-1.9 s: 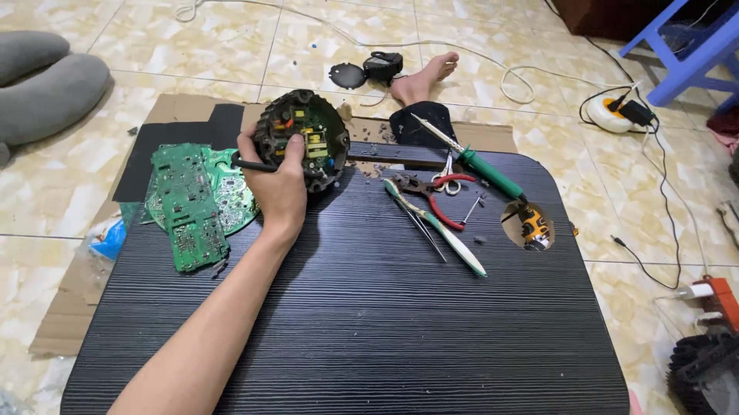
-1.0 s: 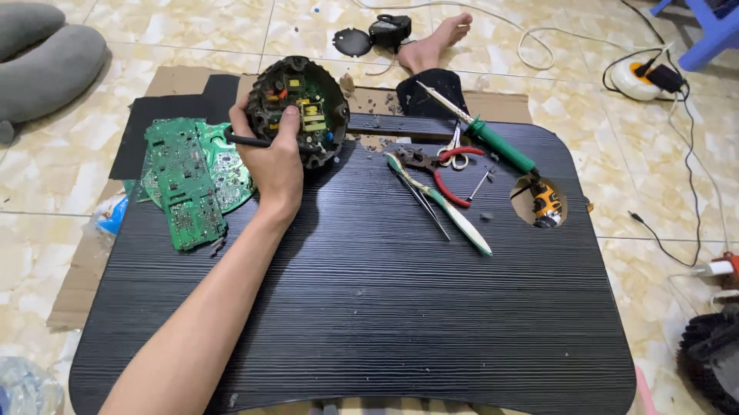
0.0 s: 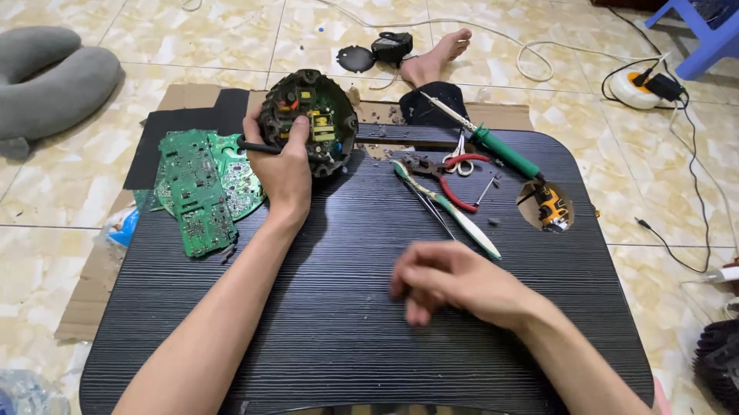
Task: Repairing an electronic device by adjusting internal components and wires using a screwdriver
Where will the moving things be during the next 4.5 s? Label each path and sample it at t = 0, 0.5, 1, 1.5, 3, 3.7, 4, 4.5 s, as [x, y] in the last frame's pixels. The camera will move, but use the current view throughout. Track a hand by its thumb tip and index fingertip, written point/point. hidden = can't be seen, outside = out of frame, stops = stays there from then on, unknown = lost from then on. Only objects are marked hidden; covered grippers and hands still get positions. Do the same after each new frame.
round black device housing with circuit board and cable: [308, 122] [312, 127] [324, 133] [322, 133] [337, 127] stops
metal tweezers: [438, 218] [430, 208] [423, 198] [415, 187] [347, 144] [369, 142] [352, 147] [370, 148]
green and white toothbrush: [450, 210] [450, 210] [420, 197] [462, 191] [477, 195] stops
left hand: [303, 121]/[273, 105] [310, 121]/[278, 106] [322, 128]/[300, 113] [316, 114]/[302, 110] [347, 134]/[327, 118] [337, 132]/[301, 84] [337, 134]/[303, 87] [344, 136]/[337, 101]
right hand: [405, 276]/[396, 290] [375, 183]/[368, 176] [412, 188]/[422, 189] [428, 180]/[435, 172] [341, 159]/[332, 151] [349, 143]/[348, 147] [338, 149]/[347, 154] [359, 117]/[354, 125]

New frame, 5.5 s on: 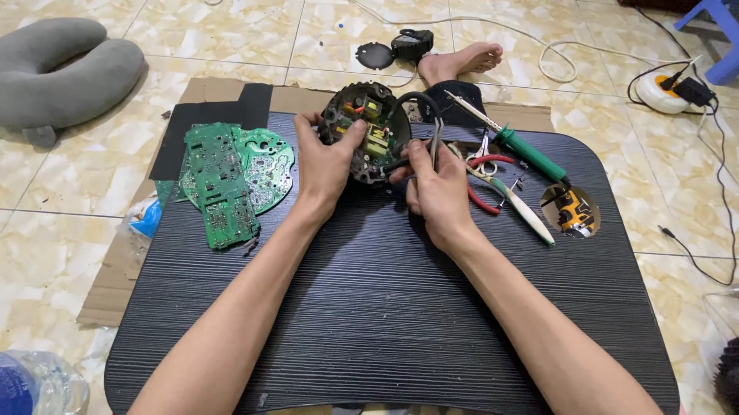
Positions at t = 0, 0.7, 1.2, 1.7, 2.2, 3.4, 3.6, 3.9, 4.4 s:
metal tweezers: [435, 144] [454, 152] [454, 156] [446, 162] [407, 181] [406, 188] [406, 189] [405, 188] [397, 181]
left hand: [367, 127]/[330, 120] [362, 130]/[328, 107] [357, 134]/[327, 108] [358, 126]/[327, 106] [362, 120]/[327, 97] [366, 118]/[327, 106] [369, 120]/[331, 106] stops
right hand: [417, 142]/[408, 154] [450, 135]/[424, 150] [448, 136]/[420, 155] [426, 146]/[425, 149] [417, 180]/[411, 166] [405, 183]/[406, 175] stops

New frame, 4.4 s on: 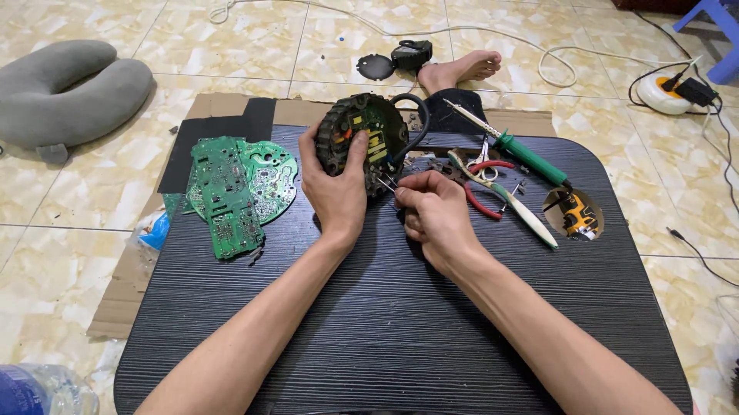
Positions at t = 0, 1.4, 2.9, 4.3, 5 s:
metal tweezers: [394, 189] [388, 191] [395, 179] [389, 177] [388, 173]

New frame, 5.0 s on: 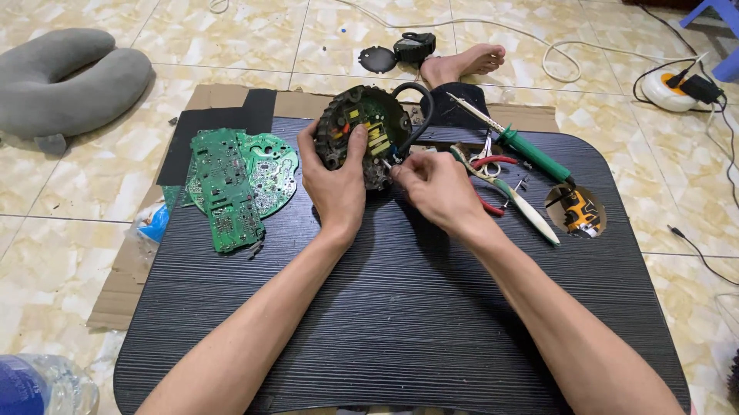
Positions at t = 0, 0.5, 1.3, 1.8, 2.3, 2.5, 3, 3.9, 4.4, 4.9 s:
metal tweezers: [390, 167] [410, 158] [393, 173] stops
right hand: [398, 174]/[399, 185] [416, 169]/[417, 177] [401, 186]/[401, 184] stops

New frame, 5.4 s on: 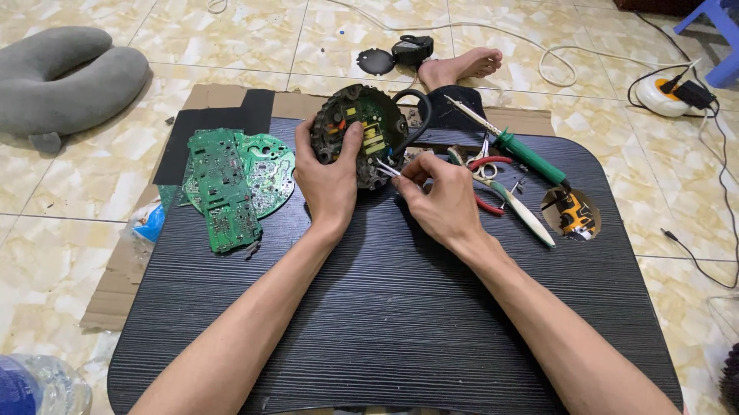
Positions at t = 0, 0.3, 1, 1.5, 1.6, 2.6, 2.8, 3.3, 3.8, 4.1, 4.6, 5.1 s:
left hand: [362, 123]/[324, 115] [363, 123]/[325, 114] [380, 128]/[342, 114] [361, 127]/[323, 119] [360, 126]/[322, 119] [348, 124]/[312, 123] [349, 127]/[317, 121] [362, 118]/[332, 121] [361, 119]/[328, 125] [346, 119]/[318, 131] [368, 122]/[335, 123] [361, 120]/[330, 126]
right hand: [398, 182]/[402, 182] [403, 182]/[406, 181] [399, 177]/[404, 181] [392, 176]/[395, 183] [391, 175]/[394, 186] [410, 178]/[410, 177] [404, 187]/[406, 192] [404, 186]/[409, 191] [399, 194]/[400, 195] [396, 187]/[400, 191] [400, 192]/[405, 202] [397, 183]/[403, 195]

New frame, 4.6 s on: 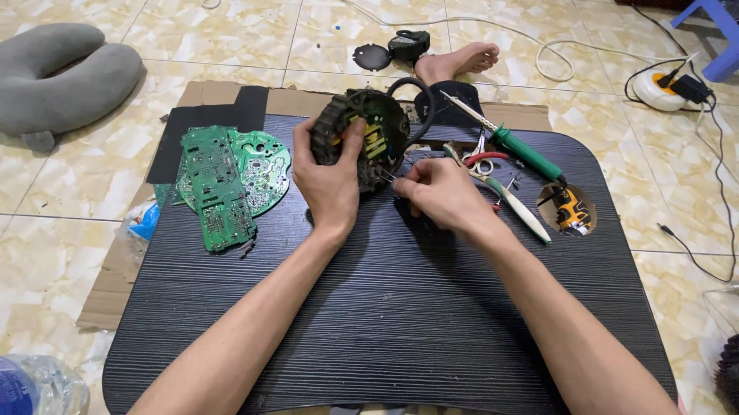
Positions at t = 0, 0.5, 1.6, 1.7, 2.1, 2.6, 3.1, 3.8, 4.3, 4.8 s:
metal tweezers: [390, 179] [387, 174] [394, 171] [391, 173] [405, 185] [390, 175] [385, 171] [397, 165] [391, 165] [385, 165]
left hand: [365, 119]/[332, 121] [359, 118]/[327, 124] [347, 120]/[316, 125] [357, 123]/[320, 123] [380, 132]/[337, 122] [371, 127]/[333, 126] [367, 120]/[326, 123] [363, 119]/[324, 127] [378, 124]/[334, 124] [363, 119]/[321, 121]
right hand: [398, 190]/[403, 200] [395, 181]/[401, 193] [404, 178]/[404, 187] [401, 181]/[404, 189] [397, 183]/[405, 188] [389, 177]/[393, 183] [388, 174]/[390, 181] [400, 168]/[403, 178] [399, 177]/[404, 192] [390, 173]/[397, 185]

